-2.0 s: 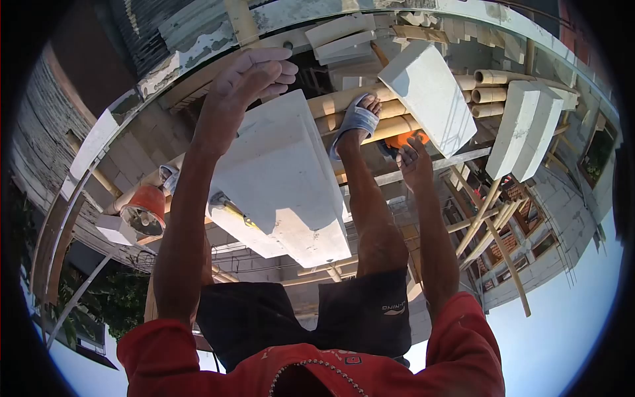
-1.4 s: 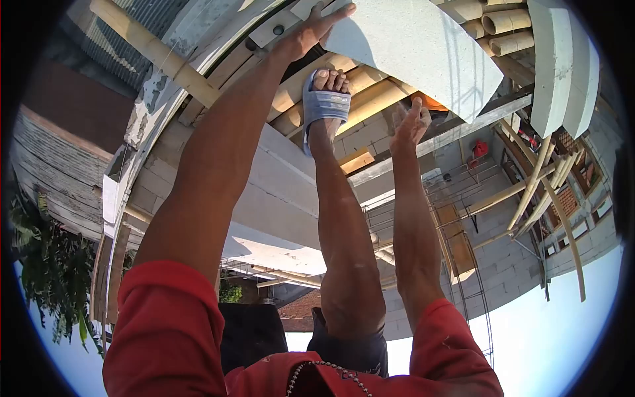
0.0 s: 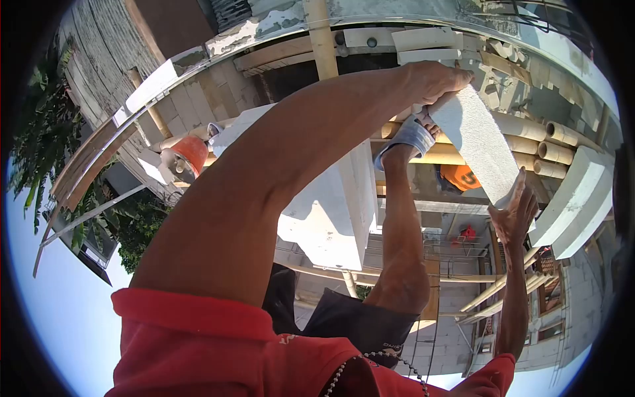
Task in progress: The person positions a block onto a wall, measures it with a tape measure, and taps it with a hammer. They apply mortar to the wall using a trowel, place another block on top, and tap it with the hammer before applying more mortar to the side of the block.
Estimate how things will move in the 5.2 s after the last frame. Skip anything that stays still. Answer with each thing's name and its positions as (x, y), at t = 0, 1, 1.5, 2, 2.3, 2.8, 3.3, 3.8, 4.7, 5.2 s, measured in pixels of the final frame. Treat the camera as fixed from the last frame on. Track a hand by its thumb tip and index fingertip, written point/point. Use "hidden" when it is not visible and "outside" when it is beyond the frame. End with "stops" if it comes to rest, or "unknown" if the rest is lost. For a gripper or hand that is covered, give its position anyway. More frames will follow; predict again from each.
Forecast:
white concrete block: (478, 141) (195, 43) (207, 41) (213, 43) (212, 46) (219, 44) (222, 45) (224, 41) (211, 45) (219, 42)
left hand: (469, 76)/(457, 91) (218, 52)/(237, 45) (219, 44)/(233, 32) (220, 53)/(230, 44) (217, 56)/(226, 47) (219, 57)/(228, 49) (208, 61)/(223, 47) (208, 57)/(224, 45) (203, 65)/(215, 36) (197, 69)/(208, 41)
right hand: (499, 203)/(525, 170) (202, 31)/(162, 13) (215, 32)/(180, 19) (228, 39)/(197, 21) (224, 43)/(195, 25) (232, 45)/(201, 27) (234, 46)/(204, 28) (234, 44)/(201, 30) (168, 61)/(186, 40) (187, 45)/(209, 30)

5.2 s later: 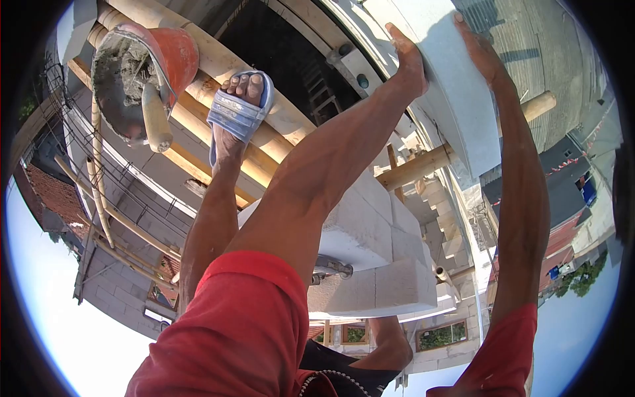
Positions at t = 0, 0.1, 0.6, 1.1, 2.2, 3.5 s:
white concrete block: (450, 77) (450, 76) (445, 78) (452, 83) (496, 144) (428, 96)
yellow-handled claw hammer: (331, 266) (331, 266) (331, 266) (331, 266) (316, 263) (482, 233)
left hand: (387, 21)/(435, 32) (384, 23)/(430, 29) (387, 23)/(422, 36) (363, 191)/(353, 185) (370, 255)/(367, 234) (467, 76)/(458, 45)
right hand: (456, 22)/(450, 33) (457, 21)/(451, 37) (456, 24)/(457, 43) (463, 63)/(473, 68) (307, 276)/(311, 274) (501, 227)/(499, 230)

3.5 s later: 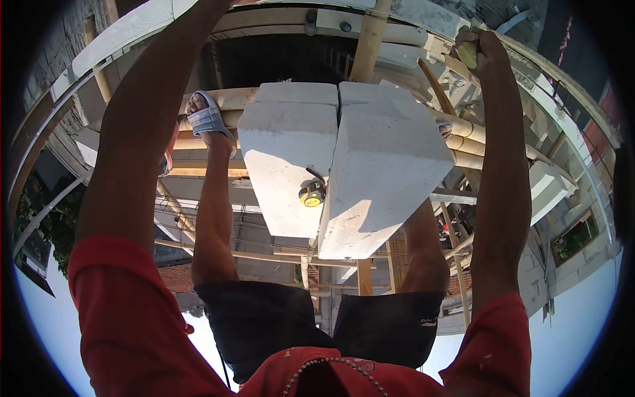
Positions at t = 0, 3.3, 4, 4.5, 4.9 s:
white concrete block: (288, 2) hidden hidden outside outside
yellow-handled claw hammer: (467, 48) hidden hidden (421, 11) outside

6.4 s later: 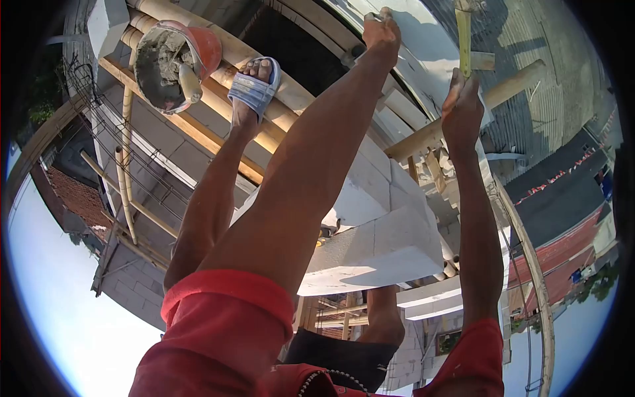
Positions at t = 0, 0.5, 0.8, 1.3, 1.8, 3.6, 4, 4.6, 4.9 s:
white concrete block: (432, 48) (466, 97) (450, 91) (447, 91) (448, 90) (408, 38) stops
yellow-handled claw hammer: (464, 42) (519, 169) (483, 168) (485, 176) (482, 172) hidden (338, 267) (299, 235) (284, 222)
left hand: (391, 11)/(379, 21) (448, 65)/(450, 35) (424, 58)/(444, 40) stops
right hand: (446, 76)/(454, 78) (518, 173)/(508, 172) (486, 170)/(484, 171) (484, 170)/(479, 169) (484, 170)/(477, 170) unknown

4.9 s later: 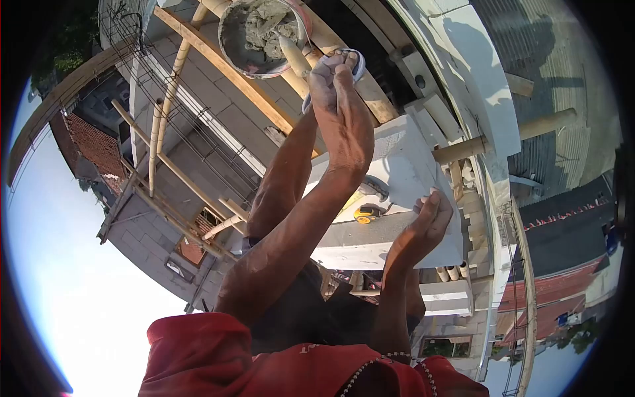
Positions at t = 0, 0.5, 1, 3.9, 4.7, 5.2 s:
wooden-handled trowel: (288, 48) (280, 38) (242, 4) hidden (471, 132) (457, 95)
left hand: (350, 68)/(342, 60) (253, 47)/(257, 40) (428, 87)/(410, 58) (451, 256)/(448, 254) (400, 250)/(402, 237) (406, 249)/(406, 234)
right hand: (438, 198)/(429, 191) (284, 63)/(290, 45) outside outside (461, 147)/(468, 150) (447, 114)/(457, 117)

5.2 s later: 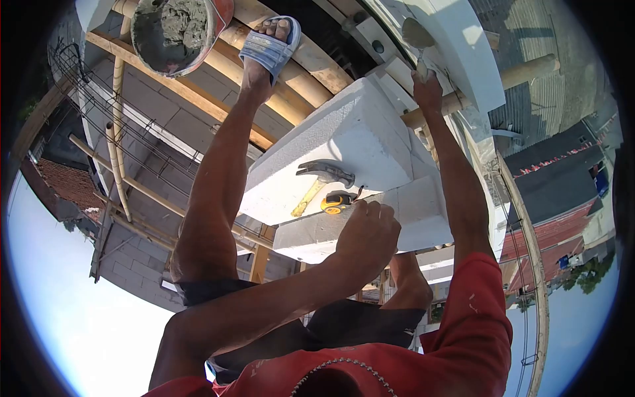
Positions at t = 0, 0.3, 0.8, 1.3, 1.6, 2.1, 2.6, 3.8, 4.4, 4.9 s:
wooden-handled trowel: (420, 48) (395, 16) outside (396, 0) (382, 5) outside outside outside outside outside
left hand: (386, 244)/(383, 226) (383, 241)/(382, 223) (387, 235)/(380, 215) (393, 237)/(385, 215) (399, 230)/(390, 212) (392, 226)/(387, 214) (402, 231)/(393, 212) (414, 233)/(403, 211) (423, 227)/(412, 202) (422, 227)/(411, 202)
right hand: (412, 70)/(424, 72) (392, 41)/(406, 39) (370, 19)/(384, 18) (400, 20)/(393, 27) (380, 25)/(382, 37) (375, 14)/(384, 26) (395, 24)/(391, 34) (470, 17)/(455, 32) outside/(421, 12) outside/(469, 4)

